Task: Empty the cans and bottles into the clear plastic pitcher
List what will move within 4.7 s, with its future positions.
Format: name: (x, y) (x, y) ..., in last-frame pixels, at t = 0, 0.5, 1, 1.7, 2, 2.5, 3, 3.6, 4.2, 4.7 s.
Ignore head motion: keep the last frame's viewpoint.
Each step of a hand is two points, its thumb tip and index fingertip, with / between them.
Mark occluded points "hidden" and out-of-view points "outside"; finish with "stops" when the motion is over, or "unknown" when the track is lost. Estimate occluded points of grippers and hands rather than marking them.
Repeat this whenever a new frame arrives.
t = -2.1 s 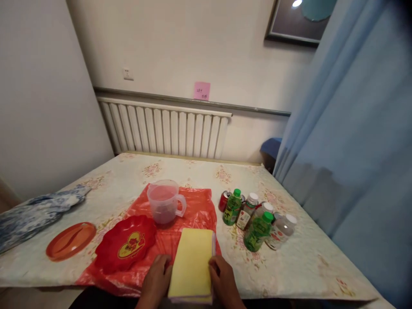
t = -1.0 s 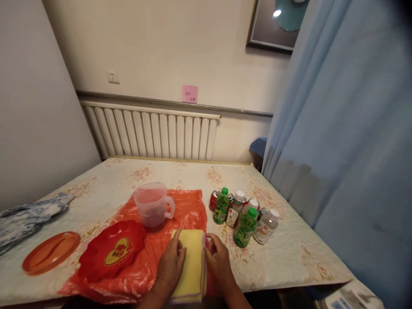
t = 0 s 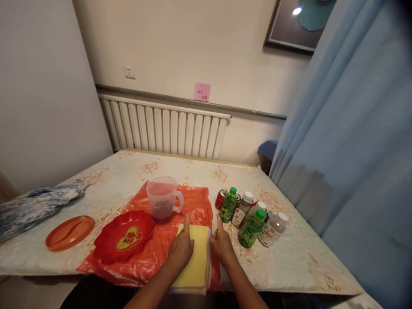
green tea bottle: (252, 229) (252, 229) (252, 227) (224, 232) (200, 226) (188, 190) (189, 177) (181, 172) (178, 171) (183, 185)
green bottle cap: (261, 214) (261, 214) (260, 213) (220, 217) (186, 220) (141, 223) (150, 242) (151, 243) (152, 241) (149, 229)
left hand: (190, 241)/(185, 216) (191, 241)/(187, 217) (197, 252)/(202, 243) (209, 231)/(209, 211) (185, 225)/(190, 216) (146, 226)/(150, 218) (154, 244)/(159, 236) (154, 246)/(159, 236) (154, 245)/(159, 239) (151, 232)/(156, 225)
right hand: (214, 240)/(217, 214) (214, 241)/(216, 215) (247, 235)/(260, 232) (221, 238)/(226, 224) (206, 235)/(202, 216) (196, 197)/(188, 183) (193, 174)/(185, 171) (180, 170)/(178, 168) (177, 170)/(174, 169) (192, 187)/(184, 178)

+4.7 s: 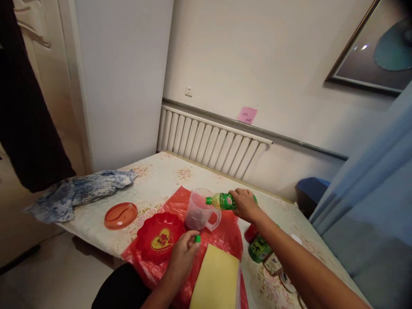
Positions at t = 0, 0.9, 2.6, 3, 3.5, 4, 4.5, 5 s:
green tea bottle: (228, 202) (232, 260) (184, 183) (185, 183) stops
green bottle cap: (198, 239) (212, 248) (184, 170) (189, 171) stops
clear bottle with white label: (317, 295) (317, 295) (317, 295) (317, 295) (317, 295) (317, 295) (317, 292) (306, 297)
white bottle cap: (338, 284) (338, 284) (338, 284) (338, 284) (338, 284) (338, 284) (337, 281) (319, 282)
left hand: (199, 242)/(200, 235) (214, 253)/(219, 249) (188, 173)/(186, 169) (191, 174)/(189, 170) (186, 171)/(186, 163) (215, 224)/(213, 219) (228, 287)/(226, 279) (237, 292)/(238, 287)
right hand: (237, 207)/(230, 195) (244, 275)/(235, 256) unknown

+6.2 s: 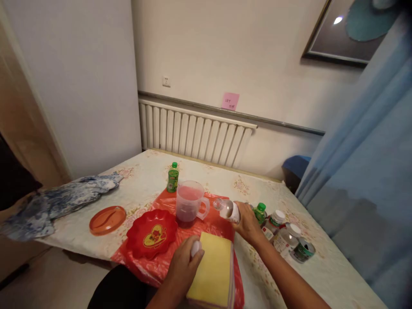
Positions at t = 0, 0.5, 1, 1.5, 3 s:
clear bottle with white label: (229, 210) (220, 188) (214, 181) (209, 183) (211, 243)
white bottle cap: (195, 249) (190, 259) (190, 258) (188, 255) (195, 235)
left hand: (200, 249)/(201, 241) (190, 260)/(192, 250) (188, 262)/(191, 248) (185, 259)/(191, 245) (196, 241)/(201, 230)
right hand: (235, 220)/(231, 206) (226, 188)/(219, 180) (215, 177)/(208, 175) (210, 179)/(204, 177) (219, 256)/(213, 235)

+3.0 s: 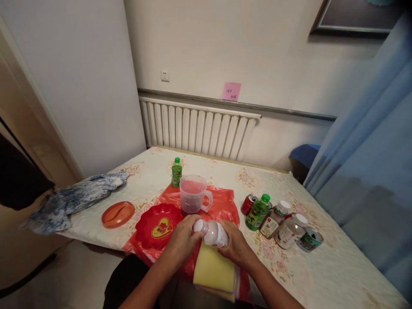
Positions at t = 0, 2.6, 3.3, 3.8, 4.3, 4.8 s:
clear bottle with white label: (216, 233) (170, 181) stops
white bottle cap: (199, 227) (171, 169) stops
clear bottle with white label: (290, 232) (290, 232) (289, 228) (274, 241) (236, 245) (225, 209)
white bottle cap: (301, 220) (301, 220) (300, 216) (278, 227) (225, 240) (182, 225)
left hand: (199, 232)/(203, 222) (168, 184)/(164, 178) (207, 244)/(205, 240) (229, 248)/(229, 233) (223, 244)/(228, 235) (187, 222)/(185, 231)
right hand: (223, 245)/(216, 226) (263, 254)/(264, 248) (283, 228)/(294, 227) (270, 247)/(278, 235) (242, 257)/(235, 234) (231, 217)/(225, 202)

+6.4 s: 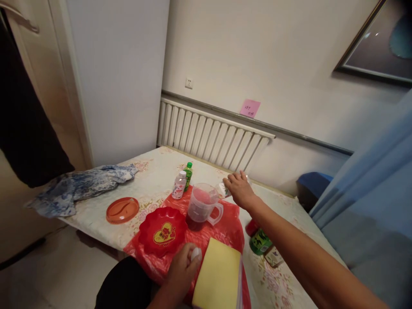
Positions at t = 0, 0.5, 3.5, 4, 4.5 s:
clear bottle with white label: (227, 188) (226, 233) (173, 192) stops
white bottle cap: (195, 254) (205, 234) (175, 180) stops
clear bottle with green neck band: (275, 256) (275, 256) (275, 256) (282, 245) (278, 251)
left hand: (199, 253)/(199, 255) (205, 239)/(206, 226) (186, 220)/(185, 214) unknown
right hand: (232, 188)/(224, 183) (232, 244)/(228, 226) (234, 287)/(232, 268) (284, 254)/(295, 252) (277, 253)/(286, 251)

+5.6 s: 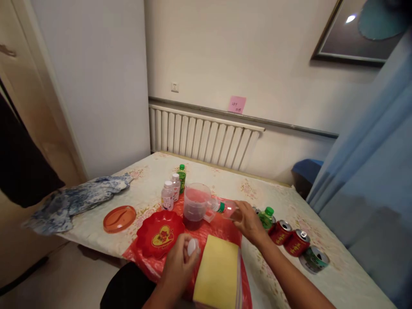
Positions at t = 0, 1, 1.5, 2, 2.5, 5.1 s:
clear bottle with green neck band: (230, 210) (219, 183) (217, 185) (225, 205) (223, 245) (190, 185)
white bottle cap: (192, 247) (182, 258) (181, 257) (188, 242) (200, 237) (194, 173)
left hand: (197, 247)/(194, 244) (187, 260)/(186, 256) (186, 262)/(187, 250) (190, 247)/(191, 237) (201, 242)/(205, 232) unknown
right hand: (238, 219)/(232, 203) (222, 179)/(217, 177) (222, 182)/(215, 178) (225, 211)/(226, 197) (231, 256)/(223, 239) (196, 190)/(199, 183)

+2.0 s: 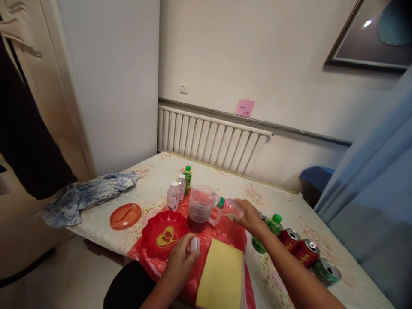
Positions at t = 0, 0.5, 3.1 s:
clear bottle with green neck band: (232, 209) (231, 250) (195, 186)
white bottle cap: (195, 245) (207, 240) (200, 174)
left hand: (197, 250)/(198, 239) (208, 246)/(212, 236) unknown
right hand: (232, 215)/(233, 201) (237, 262)/(230, 243) (201, 192)/(205, 184)

